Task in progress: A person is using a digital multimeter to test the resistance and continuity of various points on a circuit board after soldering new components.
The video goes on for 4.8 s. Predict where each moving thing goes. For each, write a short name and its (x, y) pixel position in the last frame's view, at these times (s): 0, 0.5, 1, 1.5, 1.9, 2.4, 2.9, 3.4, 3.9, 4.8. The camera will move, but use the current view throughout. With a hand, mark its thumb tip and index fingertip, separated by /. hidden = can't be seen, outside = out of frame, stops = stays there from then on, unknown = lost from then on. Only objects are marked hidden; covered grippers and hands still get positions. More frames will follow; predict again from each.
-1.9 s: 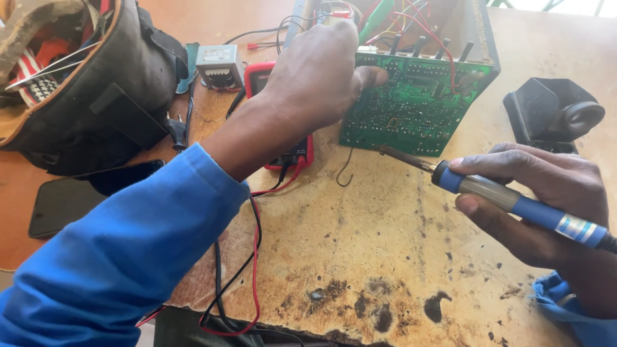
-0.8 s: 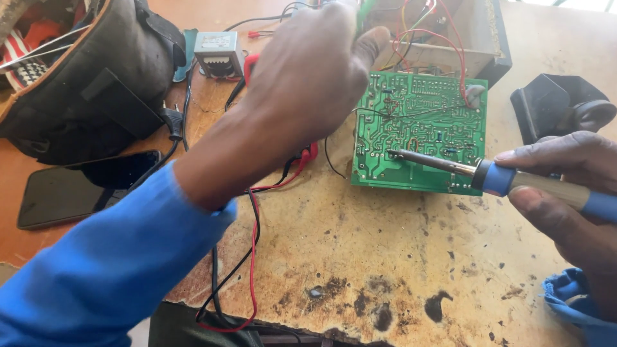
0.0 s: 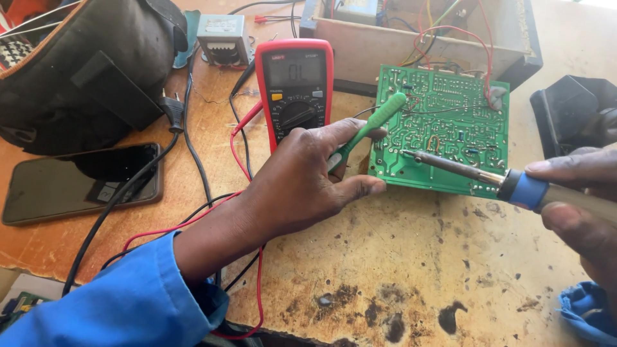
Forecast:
blue and grey soldering iron: (538, 194) (523, 200) (501, 215) (465, 229) (460, 226) (467, 224) (484, 226) (495, 223) (515, 208) (487, 211)
green toothbrush: (351, 145) (346, 147) (350, 147) (355, 148) (359, 136) (371, 157) (377, 165) (377, 183) (373, 142) (363, 148)
left hand: (386, 187)/(388, 134) (384, 182)/(386, 132) (383, 178)/(381, 135) (380, 176)/(383, 131) (353, 151)/(373, 154) (362, 161)/(358, 171) (361, 171)/(356, 181) (361, 186)/(350, 194) (363, 152)/(361, 157) (359, 152)/(377, 143)
right hand: (557, 207)/(540, 171) (536, 215)/(528, 180) (508, 231)/(513, 198) (460, 244)/(473, 222) (451, 242)/(465, 223) (459, 244)/(469, 218) (478, 241)/(486, 222) (492, 244)/(493, 221) (520, 227)/(524, 192) (491, 237)/(493, 201)

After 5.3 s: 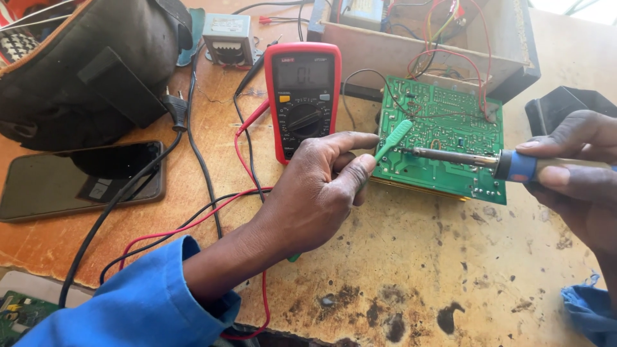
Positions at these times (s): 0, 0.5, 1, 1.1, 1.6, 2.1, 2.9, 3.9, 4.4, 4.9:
blue and grey soldering iron: (530, 169) (534, 174) (539, 180) (545, 179) (548, 177) (522, 195) (486, 222) (506, 213) (514, 217) (513, 216)
green toothbrush: (378, 156) (390, 155) (383, 170) (377, 183) (373, 207) (381, 160) (383, 165) (381, 160) (382, 163) (384, 165)
left hand: (374, 160)/(390, 146) (384, 164)/(377, 169) (380, 179)/(373, 187) (375, 193)/(367, 202) (378, 218)/(373, 222) (385, 165)/(396, 133) (384, 165)/(394, 134) stops
right hand: (541, 174)/(536, 157) (548, 186)/(538, 169) (553, 192)/(541, 167) (562, 190)/(548, 166) (567, 187)/(549, 165) (535, 210)/(529, 189) (477, 243)/(479, 226) (510, 240)/(508, 207) (517, 246)/(509, 218) (515, 240)/(509, 213)

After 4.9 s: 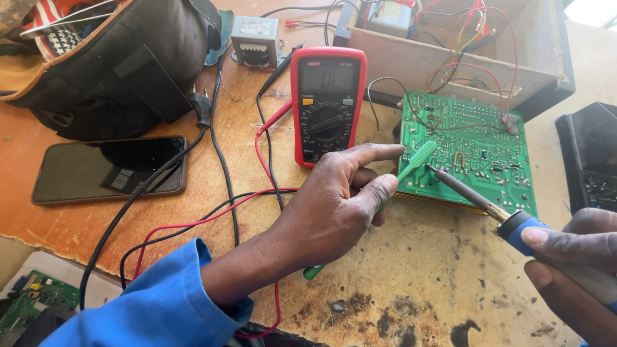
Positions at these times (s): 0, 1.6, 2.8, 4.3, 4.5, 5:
blue and grey soldering iron: (533, 240) (554, 232) (543, 237) (558, 230) (560, 230) (556, 237)
green toothbrush: (399, 178) (386, 194) (354, 251) stops
short piece of solder wire: hidden hidden hidden (319, 69) (361, 99) (447, 161)
left hand: (395, 181)/(412, 152) (374, 198)/(372, 195) (244, 83)/(249, 92) (288, 55)/(280, 74) (425, 153)/(402, 154) (440, 163)/(414, 169)
right hand: (534, 266)/(529, 237) (550, 249)/(562, 223) (542, 264)/(552, 229) (566, 256)/(567, 216) (569, 256)/(571, 219) (556, 264)/(563, 227)

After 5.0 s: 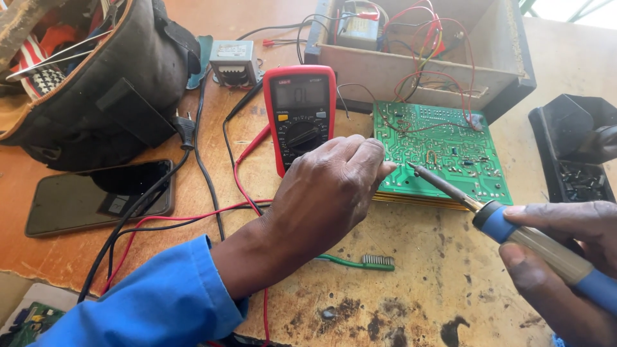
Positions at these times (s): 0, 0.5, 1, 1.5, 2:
blue and grey soldering iron: (507, 227) (501, 228) (498, 229) stops
left hand: (391, 166)/(368, 174) (388, 167)/(367, 174) (385, 166)/(365, 172) (280, 146)/(258, 151) (297, 189)/(310, 182)
right hand: (509, 254)/(513, 218) (505, 255)/(506, 218) (502, 260)/(502, 221) (503, 254)/(493, 220) (495, 253)/(492, 221)

